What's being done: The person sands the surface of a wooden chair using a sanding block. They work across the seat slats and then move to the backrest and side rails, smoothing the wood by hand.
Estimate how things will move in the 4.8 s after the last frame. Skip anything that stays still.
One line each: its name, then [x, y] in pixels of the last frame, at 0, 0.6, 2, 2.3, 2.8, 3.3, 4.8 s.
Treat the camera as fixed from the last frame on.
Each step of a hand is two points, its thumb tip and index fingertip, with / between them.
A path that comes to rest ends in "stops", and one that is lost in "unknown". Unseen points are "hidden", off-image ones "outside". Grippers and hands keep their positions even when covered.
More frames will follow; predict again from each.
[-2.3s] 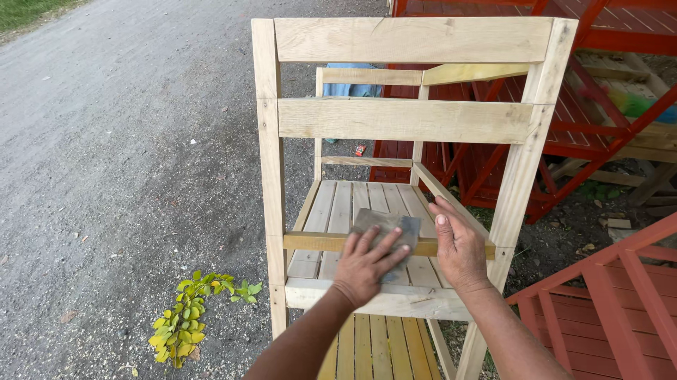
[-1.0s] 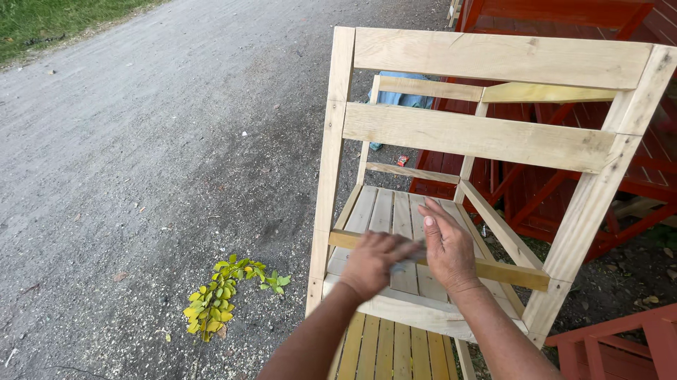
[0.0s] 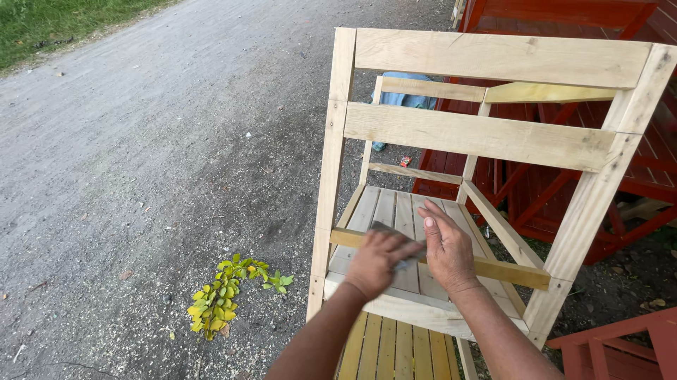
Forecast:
gray sandpaper sheet: [391, 243] [376, 238] [320, 218] [335, 268] [335, 259] [335, 257] [332, 266]
left hand: [402, 259]/[418, 245] [390, 255]/[403, 237] [321, 248]/[339, 217] [337, 288]/[350, 264] [347, 280]/[346, 280] [342, 278]/[339, 274] [335, 284]/[340, 280]
right hand: [428, 217]/[421, 211] [446, 222]/[437, 217] [401, 219]/[394, 213] [398, 220]/[392, 216] [385, 226]/[380, 221] [388, 232]/[385, 231] [379, 247]/[371, 236]

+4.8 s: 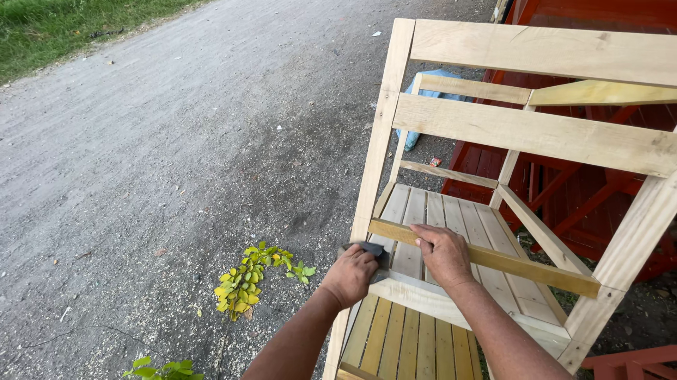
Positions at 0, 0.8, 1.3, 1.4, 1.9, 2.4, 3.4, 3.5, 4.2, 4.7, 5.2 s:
gray sandpaper sheet: [367, 256] [370, 258] [333, 256] [351, 257] [346, 241] [348, 247] [341, 266] [335, 297] [413, 277] [398, 284] [403, 283]
left hand: [370, 274]/[374, 270] [373, 272]/[377, 269] [346, 277]/[348, 259] [359, 274]/[356, 248] [360, 259]/[353, 236] [367, 271]/[358, 243] [360, 285]/[352, 262] [358, 298]/[348, 275] [419, 298]/[425, 271] [420, 299]/[419, 281] [412, 296]/[414, 283]
right hand: [417, 241]/[410, 230] [419, 239]/[412, 228] [419, 240]/[412, 229] [419, 240]/[411, 229] [438, 258]/[449, 235] [442, 266]/[458, 244] [439, 260]/[461, 253] [440, 258]/[462, 251] [440, 262]/[458, 240] [438, 261]/[453, 247] [461, 277]/[476, 258]

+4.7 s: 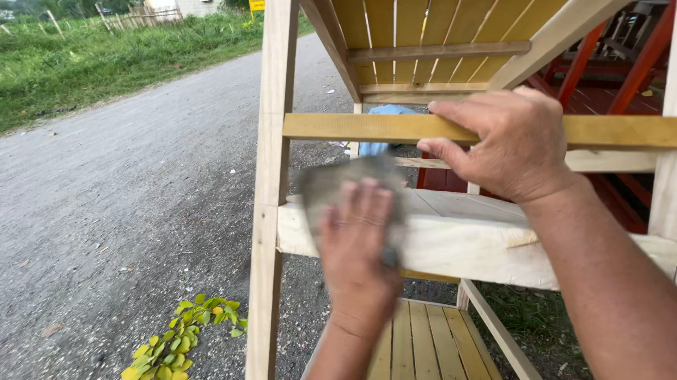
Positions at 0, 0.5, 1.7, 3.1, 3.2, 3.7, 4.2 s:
gray sandpaper sheet: [352, 203] [362, 207] [284, 216] [370, 224] [327, 227] [315, 231] [530, 239]
left hand: [396, 229]/[386, 183] [382, 234]/[380, 200] [336, 210]/[321, 182] [391, 227]/[384, 211] [352, 224]/[345, 208] [342, 229]/[336, 199] [532, 294]/[583, 268]
right hand: [414, 144]/[432, 112] [458, 162]/[477, 117] [544, 149]/[550, 134] [559, 153]/[555, 141] [558, 154]/[554, 142] [615, 196]/[609, 173] [664, 235]/[585, 170]

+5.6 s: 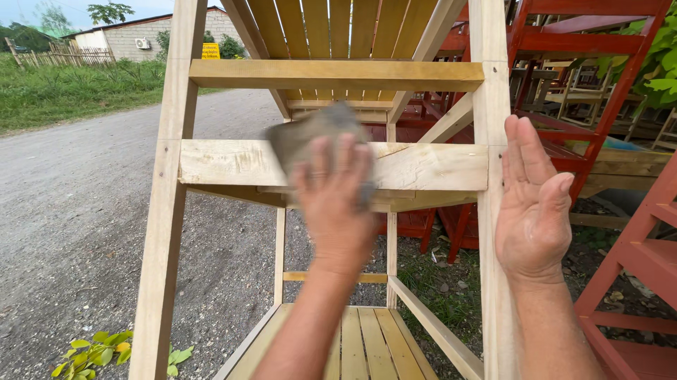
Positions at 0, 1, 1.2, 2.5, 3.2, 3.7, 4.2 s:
gray sandpaper sheet: [320, 153] [295, 152] [435, 157] [368, 140] [444, 153] [427, 159] [231, 133]
left hand: [363, 176]/[371, 137] [343, 173]/[343, 142] [452, 207]/[475, 165] [399, 159]/[413, 130] [473, 164]/[482, 137] [444, 166]/[455, 136] [275, 155]/[272, 133]
right hand: [574, 179]/[524, 126] [538, 174]/[491, 125] [529, 172]/[485, 124] [488, 158]/[467, 131] [531, 165]/[495, 120] [524, 166]/[487, 118] [526, 163]/[487, 123]

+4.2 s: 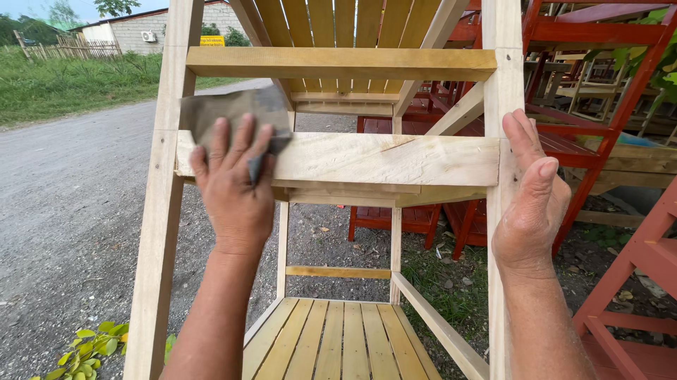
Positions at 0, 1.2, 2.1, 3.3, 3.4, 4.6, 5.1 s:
gray sandpaper sheet: [235, 129] [397, 140] [200, 141] [255, 135] [202, 139] [395, 134] [305, 130]
left hand: [281, 152]/[277, 129] [401, 187]/[424, 149] [251, 158]/[252, 135] [297, 161]/[297, 135] [267, 152]/[261, 128] [418, 169]/[437, 132] [351, 151]/[354, 114]
right hand: [552, 163]/[506, 119] [514, 150]/[484, 124] [498, 150]/[474, 128] [498, 144]/[472, 127] [496, 148]/[468, 126] [539, 163]/[525, 104] [346, 140]/[343, 96]

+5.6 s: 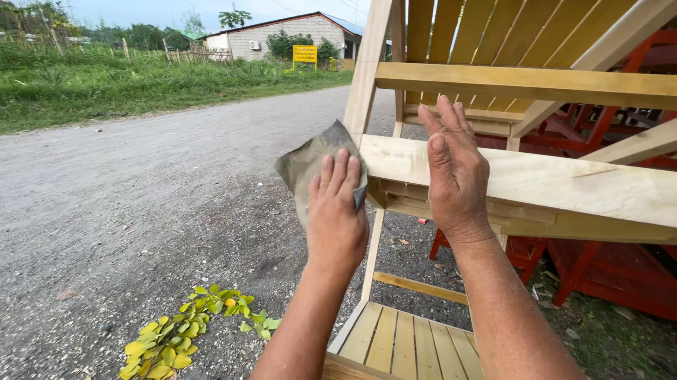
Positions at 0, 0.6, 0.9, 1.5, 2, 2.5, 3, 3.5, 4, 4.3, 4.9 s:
gray sandpaper sheet: [320, 169] [335, 135] [332, 161] [328, 133] [328, 120] [337, 95] [344, 75] [326, 161] [313, 207] [316, 200] [310, 229]
left hand: [361, 187]/[354, 145] [380, 150]/[365, 113] [378, 181]/[366, 137] [366, 144]/[352, 112] [367, 129]/[354, 95] [388, 104]/[379, 66] [394, 68]/[373, 25] [369, 184]/[346, 137] [339, 243]/[349, 193] [342, 235]/[346, 204] [343, 252]/[338, 228]
right hand: [436, 136]/[422, 111] [415, 134]/[404, 123] [415, 135]/[403, 125] [405, 134]/[397, 130] [402, 125]/[391, 128] [393, 122]/[387, 125] [404, 119]/[408, 92] [408, 118]/[402, 101] [407, 117]/[396, 109] [405, 115]/[395, 111] [394, 118]/[390, 113]

